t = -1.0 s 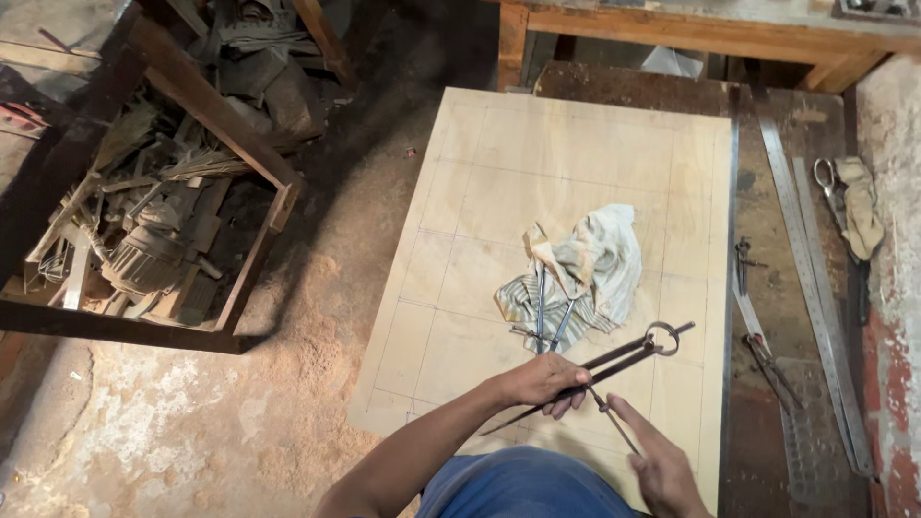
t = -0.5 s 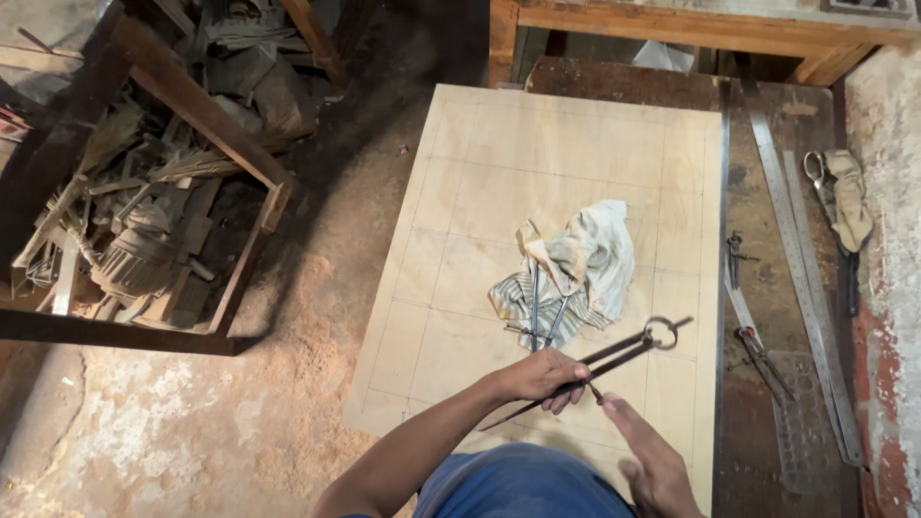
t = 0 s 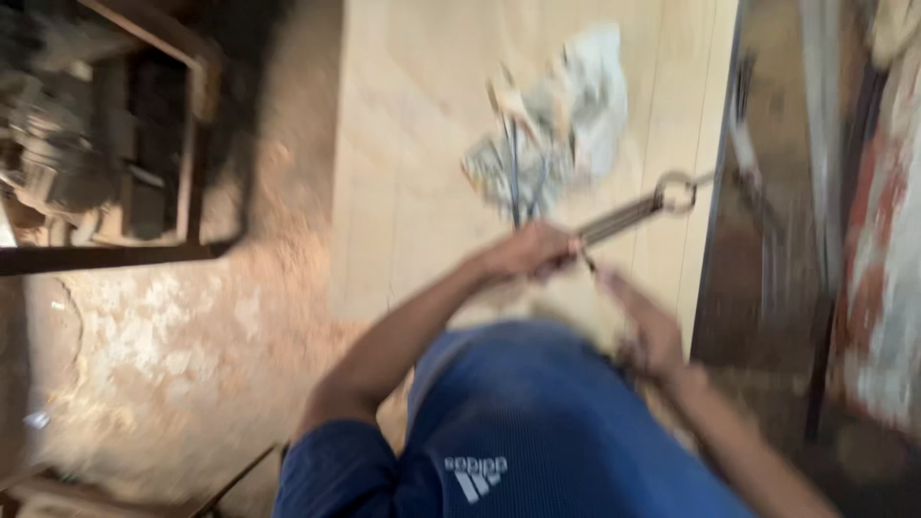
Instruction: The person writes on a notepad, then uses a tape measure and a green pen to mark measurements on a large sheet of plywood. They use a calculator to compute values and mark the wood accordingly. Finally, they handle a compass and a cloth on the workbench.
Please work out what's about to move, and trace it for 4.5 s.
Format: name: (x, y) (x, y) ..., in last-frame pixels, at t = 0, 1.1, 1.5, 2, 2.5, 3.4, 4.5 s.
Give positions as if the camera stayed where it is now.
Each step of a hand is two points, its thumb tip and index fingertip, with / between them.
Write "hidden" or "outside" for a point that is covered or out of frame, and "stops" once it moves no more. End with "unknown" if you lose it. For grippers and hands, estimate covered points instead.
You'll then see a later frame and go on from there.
large dark spring divider: (593, 235) (607, 241) (611, 240) (605, 203) outside outside hidden
smaller steel spring divider: (524, 180) (524, 180) (524, 180) (524, 180) (524, 180) (566, 180) (628, 250)
left hand: (577, 243)/(561, 269) (592, 245)/(569, 279) (596, 248)/(574, 282) (608, 205)/(604, 241) (495, 208)/(524, 207) (566, 196)/(574, 171) (607, 247)/(583, 288)
right hand: (623, 337)/(609, 281) (656, 329)/(629, 270) (656, 343)/(626, 279) (729, 261)/(666, 238) outside (580, 262)/(621, 218) (673, 393)/(677, 311)

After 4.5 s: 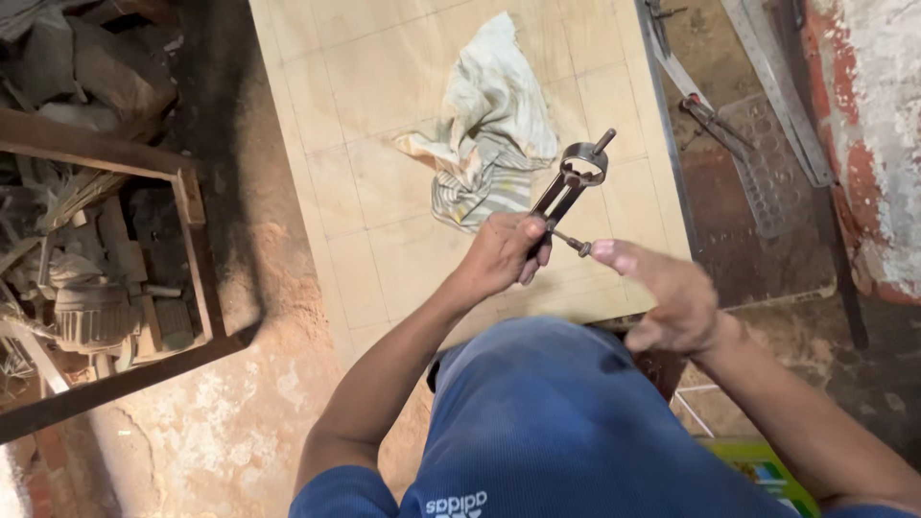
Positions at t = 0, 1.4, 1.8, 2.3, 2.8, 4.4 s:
smaller steel spring divider: (554, 204) (562, 191) (559, 170) (560, 162) (546, 165) hidden
left hand: (534, 209)/(534, 255) (545, 186)/(546, 221) (543, 178)/(551, 208) (546, 170)/(552, 199) (531, 173)/(543, 202) (533, 123)/(527, 110)
right hand: (629, 326)/(610, 245) (611, 274)/(613, 214) (601, 263)/(609, 191) (603, 249)/(593, 194) (608, 220)/(582, 173) (792, 80)/(807, 69)

